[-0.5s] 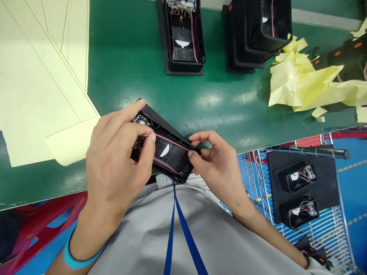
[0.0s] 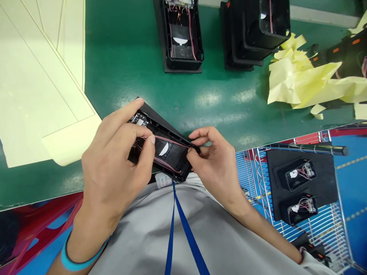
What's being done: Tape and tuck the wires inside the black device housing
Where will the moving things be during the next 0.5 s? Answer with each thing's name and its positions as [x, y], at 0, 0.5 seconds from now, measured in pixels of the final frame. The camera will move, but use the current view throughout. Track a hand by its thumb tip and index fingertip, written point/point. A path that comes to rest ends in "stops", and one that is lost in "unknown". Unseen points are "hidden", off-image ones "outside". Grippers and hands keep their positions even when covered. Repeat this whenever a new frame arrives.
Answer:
left hand: [148, 139]/[151, 137] [163, 148]/[161, 143]

